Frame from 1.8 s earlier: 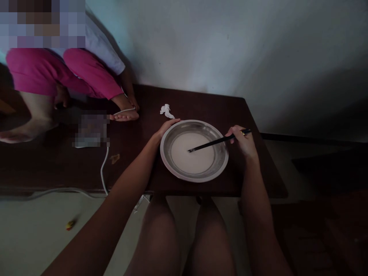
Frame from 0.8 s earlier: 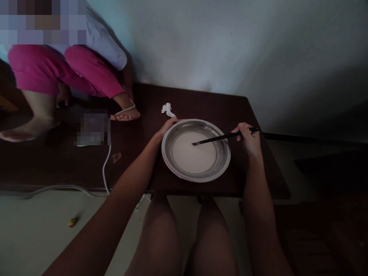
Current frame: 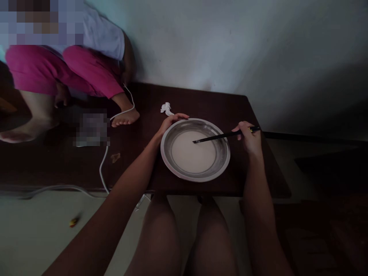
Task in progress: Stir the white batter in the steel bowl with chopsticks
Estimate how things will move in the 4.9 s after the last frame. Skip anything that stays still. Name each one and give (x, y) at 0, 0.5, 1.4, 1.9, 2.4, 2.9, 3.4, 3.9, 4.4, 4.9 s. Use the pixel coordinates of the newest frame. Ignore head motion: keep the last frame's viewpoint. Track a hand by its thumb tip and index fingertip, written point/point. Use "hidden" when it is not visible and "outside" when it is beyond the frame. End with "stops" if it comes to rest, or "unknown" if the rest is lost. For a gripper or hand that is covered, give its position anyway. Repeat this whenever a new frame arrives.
pair of black chopsticks: (227, 135) (225, 140) (221, 135) (230, 135) (221, 141) (221, 135) (229, 136) (221, 139) (226, 134) (228, 136)

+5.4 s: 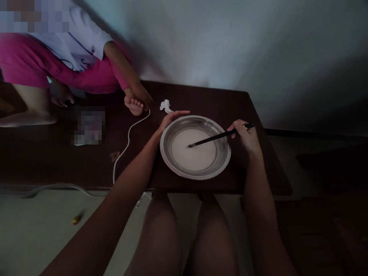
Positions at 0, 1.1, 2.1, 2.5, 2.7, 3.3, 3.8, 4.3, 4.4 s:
pair of black chopsticks: (221, 136) (223, 133) (223, 137) (222, 135) (232, 135) (226, 133) (229, 137) (223, 136) (229, 131)
right hand: (237, 121)/(230, 130) (238, 120)/(231, 129) (238, 120)/(232, 131) (238, 120)/(232, 130) (244, 118)/(236, 130) (240, 118)/(233, 129) (241, 119)/(234, 131) (238, 120)/(232, 131) (244, 117)/(235, 127)

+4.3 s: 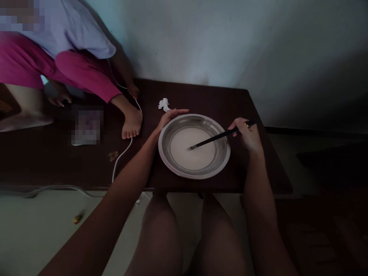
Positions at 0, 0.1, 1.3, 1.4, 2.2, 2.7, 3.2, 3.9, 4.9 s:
pair of black chopsticks: (222, 135) (228, 129) (224, 131) (231, 128) (223, 133) (224, 133) (227, 131) (224, 137) (223, 137)
right hand: (237, 118)/(232, 129) (243, 115)/(235, 126) (238, 117)/(232, 127) (244, 115)/(237, 126) (236, 118)/(231, 129) (237, 118)/(233, 129) (243, 115)/(236, 127) (237, 119)/(232, 131) (236, 120)/(231, 131)

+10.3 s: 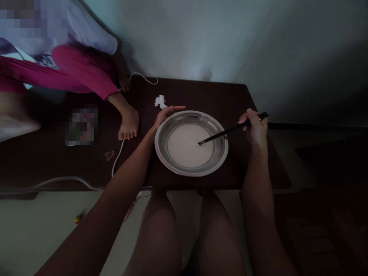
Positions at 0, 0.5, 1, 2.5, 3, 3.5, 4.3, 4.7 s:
pair of black chopsticks: (233, 129) (231, 130) (227, 131) (221, 129) (226, 125) (232, 127) (225, 126) (222, 128)
right hand: (246, 109)/(238, 124) (243, 110)/(235, 124) (240, 112)/(233, 125) (235, 113)/(229, 124) (241, 110)/(233, 122) (245, 109)/(237, 124) (240, 111)/(233, 124) (236, 113)/(230, 125)

